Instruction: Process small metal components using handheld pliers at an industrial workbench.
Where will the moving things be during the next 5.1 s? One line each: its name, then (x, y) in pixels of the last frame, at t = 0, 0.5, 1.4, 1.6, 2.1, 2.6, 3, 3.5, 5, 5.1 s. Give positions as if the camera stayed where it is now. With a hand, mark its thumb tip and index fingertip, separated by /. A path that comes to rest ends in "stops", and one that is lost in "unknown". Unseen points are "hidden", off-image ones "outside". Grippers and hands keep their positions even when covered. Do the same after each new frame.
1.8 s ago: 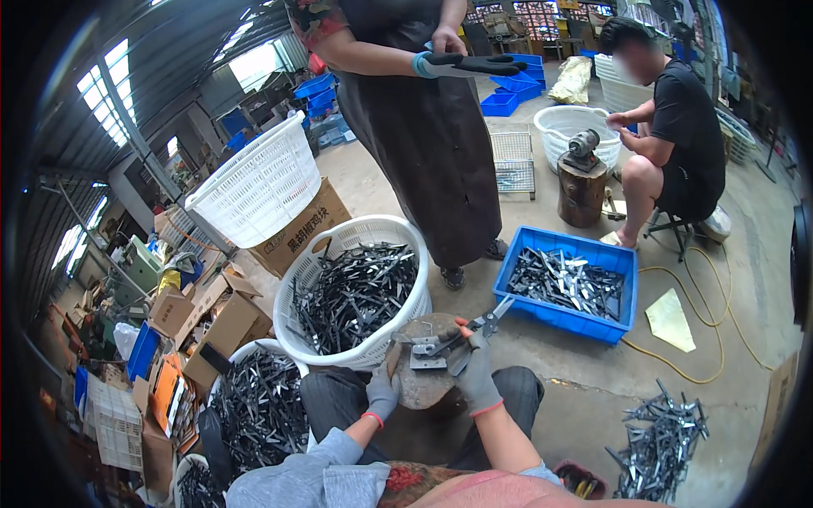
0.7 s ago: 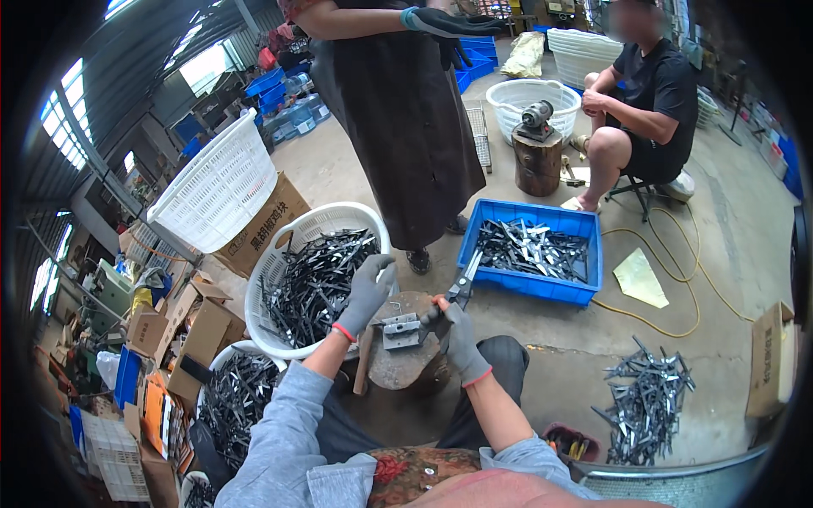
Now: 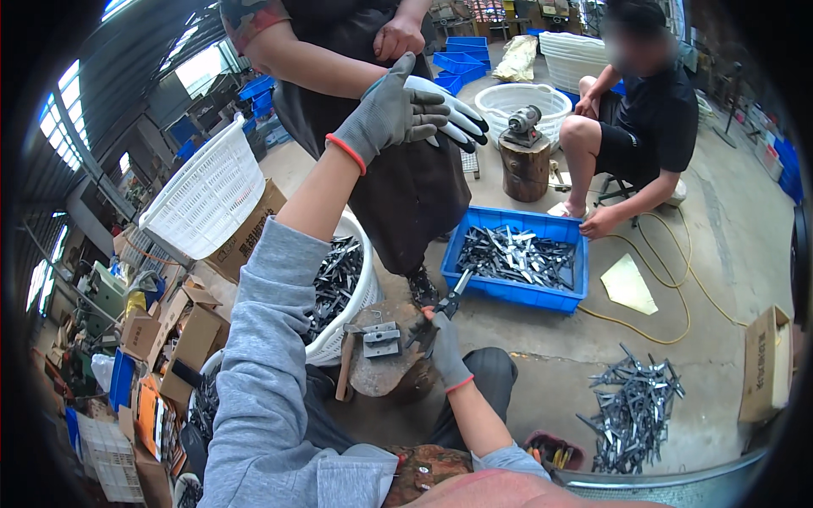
black metal pruning shears: (448, 305) (453, 307) (444, 301) (437, 298) (446, 282) (394, 264) (384, 270) (378, 252) (361, 202) (364, 266)
left hand: (413, 57)/(442, 101) (413, 215)/(426, 213) (390, 319)/(398, 316) (395, 352)/(404, 350) (402, 421)/(406, 420) (387, 425)/(391, 424) (386, 425)/(390, 423) (388, 426)/(391, 426) (393, 423)/(396, 424) (394, 423)/(396, 424)
right hand: (430, 312)/(425, 309) (439, 313)/(430, 310) (426, 308)/(421, 310) (418, 309)/(415, 311) (421, 299)/(419, 301) (374, 275)/(366, 279) (364, 282)/(357, 288) (359, 269)/(351, 276) (349, 222)/(337, 231) (352, 285)/(342, 292)

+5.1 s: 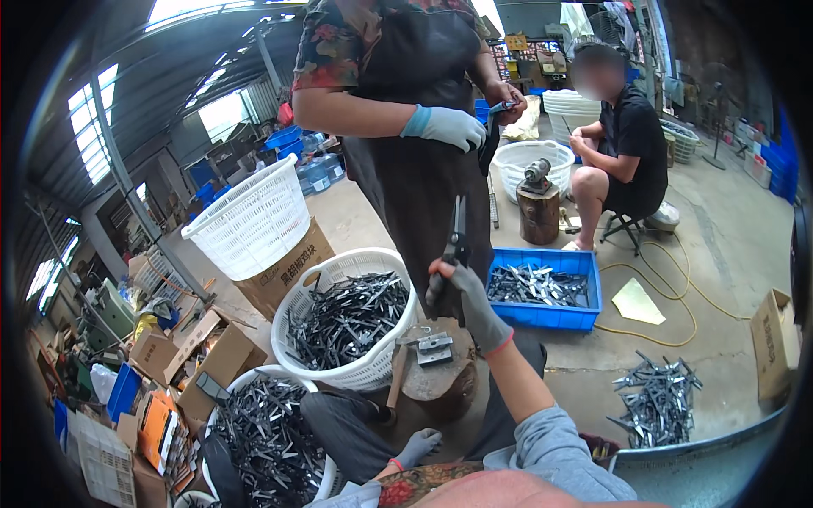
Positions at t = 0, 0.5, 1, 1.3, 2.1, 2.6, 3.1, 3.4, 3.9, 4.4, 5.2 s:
black metal pruning shears: (455, 249) (454, 344) (445, 362) (442, 375) (458, 384) (465, 381) (475, 373) (456, 366) (458, 364) (472, 355) (437, 384)
left hand: (439, 434)/(440, 436) (441, 432)/(442, 434) (442, 433)/(444, 435) (441, 434)/(444, 435) (439, 411)/(442, 412) (449, 385)/(453, 390) (452, 405)/(461, 416) (442, 401)/(449, 413) (443, 405)/(450, 415) (429, 398)/(438, 404) (414, 393)/(424, 394)
right hand: (444, 263)/(434, 271) (443, 357)/(437, 361) (434, 377)/(430, 379) (431, 386)/(427, 388) (456, 388)/(438, 388) (458, 395)/(446, 400) (461, 384)/(455, 383) (457, 377)/(440, 377) (445, 380)/(435, 383) (458, 365)/(454, 370) (429, 400)/(429, 410)

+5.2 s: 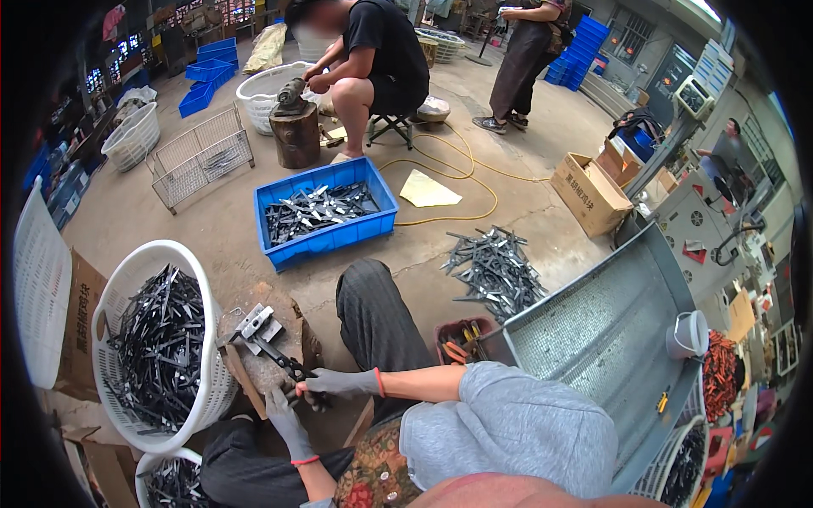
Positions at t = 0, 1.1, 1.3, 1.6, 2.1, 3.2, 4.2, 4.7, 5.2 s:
black metal pruning shears: (290, 366) (301, 324) (300, 320) (295, 336) hidden hidden hidden hidden hidden
black metal pruning shears: hidden hidden hidden hidden hidden hidden hidden (176, 303) (227, 285)
left hand: (275, 389)/(283, 382) (280, 386)/(288, 383) (280, 386)/(288, 383) (281, 386)/(290, 383) (249, 395)/(255, 390) (170, 401)/(163, 401) (137, 399)/(139, 399) (162, 342)/(164, 334) (228, 333)/(244, 335)
right hand: (296, 387)/(303, 396) (304, 343)/(310, 340) (304, 341)/(309, 339) (301, 355)/(296, 362) (247, 269)/(241, 284) (225, 281)/(219, 297) (223, 287)/(220, 303) (227, 272)/(225, 293) (233, 274)/(225, 283)

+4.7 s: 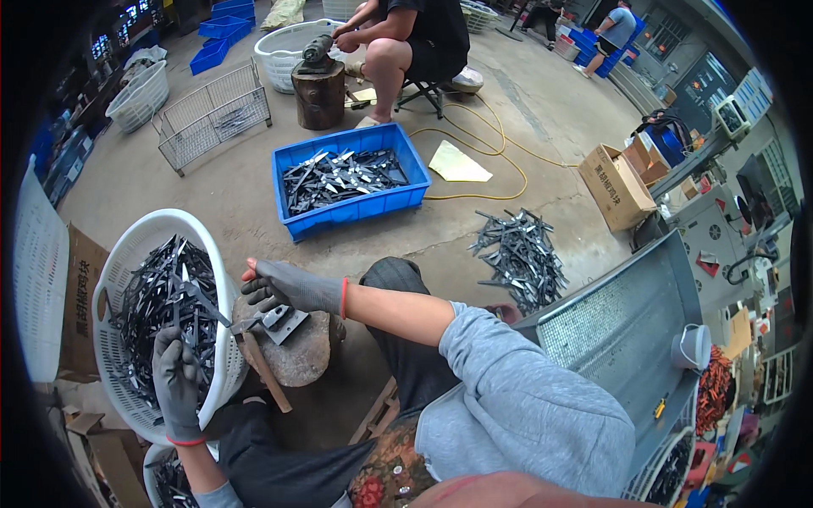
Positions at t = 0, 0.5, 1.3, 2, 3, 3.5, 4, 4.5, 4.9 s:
black metal pruning shears: (188, 295) (249, 274) (245, 300) (240, 299) (296, 331) (296, 329) (297, 318) (298, 293) (289, 276)
wooden-handled hammer: (263, 368) (263, 368) (263, 368) (263, 368) (247, 343) (254, 346) (251, 352) (255, 374) (255, 374)
left hand: (174, 343)/(176, 332) (252, 331)/(269, 330) (286, 338)/(284, 324) (281, 334)/(286, 333) (258, 343)/(245, 341) (266, 344)/(256, 350) (256, 347)/(239, 347) (291, 357)/(307, 368) (308, 351)/(317, 359)
right hand: (248, 257)/(244, 278) (258, 262)/(246, 270) (239, 329)/(249, 332) (243, 325)/(251, 323) (305, 328)/(311, 335) (306, 327)/(312, 335) (307, 322)/(314, 333) (317, 321)/(277, 321) (287, 301)/(288, 307)

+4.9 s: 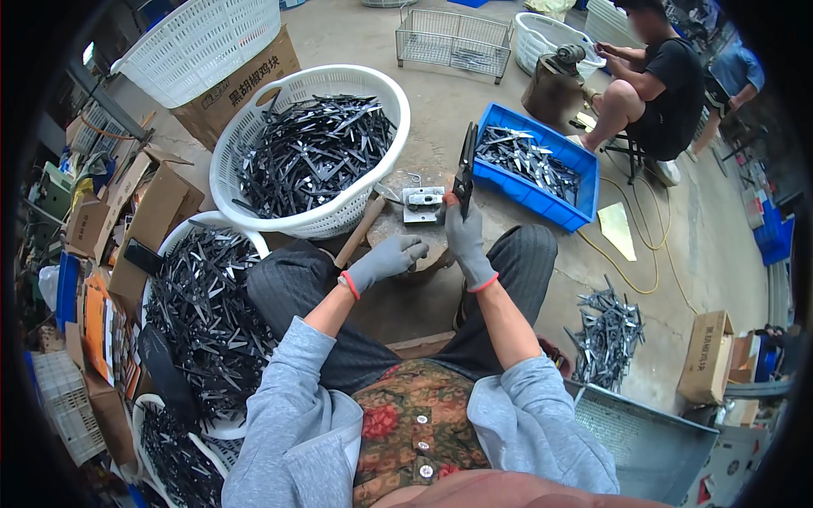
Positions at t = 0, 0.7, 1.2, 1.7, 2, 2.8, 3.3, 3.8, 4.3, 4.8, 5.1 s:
black metal pruning shears: hidden hidden hidden hidden hidden hidden hidden hidden (388, 131) (406, 110) (408, 111)
left hand: (425, 245)/(421, 258) (416, 241)/(415, 253) (410, 242)/(408, 249) (408, 240)/(403, 252) (408, 238)/(408, 251) (299, 166)/(293, 174) (326, 192)/(331, 174) (326, 187)/(331, 176) (369, 138)/(374, 140) (372, 155)/(380, 174) (382, 160)/(386, 181)
right hand: (448, 195)/(442, 200) (448, 189)/(444, 194) (442, 197)/(433, 205) (455, 188)/(445, 202) (464, 180)/(453, 190) (445, 143)/(428, 145) (441, 140)/(423, 144) (439, 141)/(422, 143) (403, 151)/(387, 161) (410, 131)/(393, 137) (411, 128)/(380, 130)

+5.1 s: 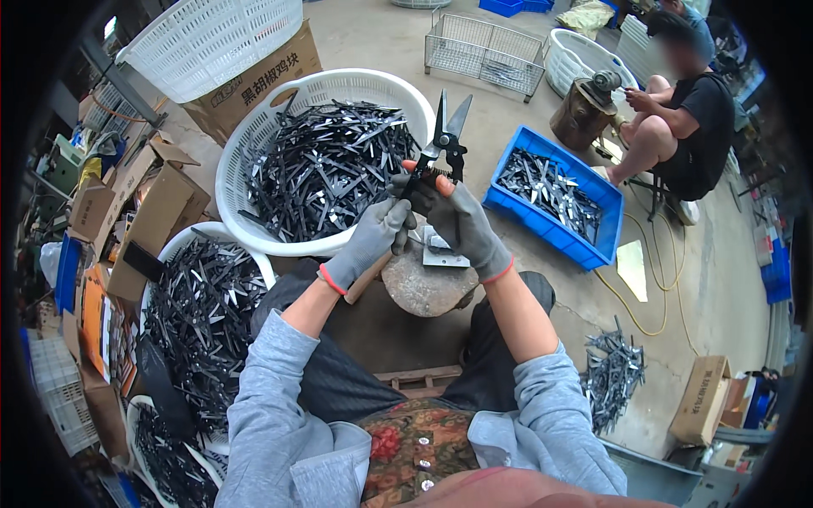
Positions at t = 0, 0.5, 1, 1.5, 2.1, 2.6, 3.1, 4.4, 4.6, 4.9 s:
black metal pruning shears: (442, 149) (444, 169) (424, 218) (423, 233) (371, 119) (310, 90) (200, 186) (461, 214) (469, 201) (464, 201)
left hand: (407, 201)/(409, 224) (420, 219)/(428, 233) (423, 264)/(451, 268) (404, 267)/(388, 245) (400, 165)/(384, 183) (387, 172)/(371, 194) (355, 195)/(355, 222) (444, 259)/(412, 213) (451, 262)/(440, 236) (437, 262)/(431, 286)
right hand: (446, 175)/(409, 169) (426, 185)/(414, 196) (420, 254)/(395, 251) (515, 194)/(517, 189) (570, 180)/(562, 183) (577, 183)/(567, 183) (560, 179)/(548, 178) (450, 232)/(430, 226) (481, 209)/(453, 206) (482, 225)/(435, 222)

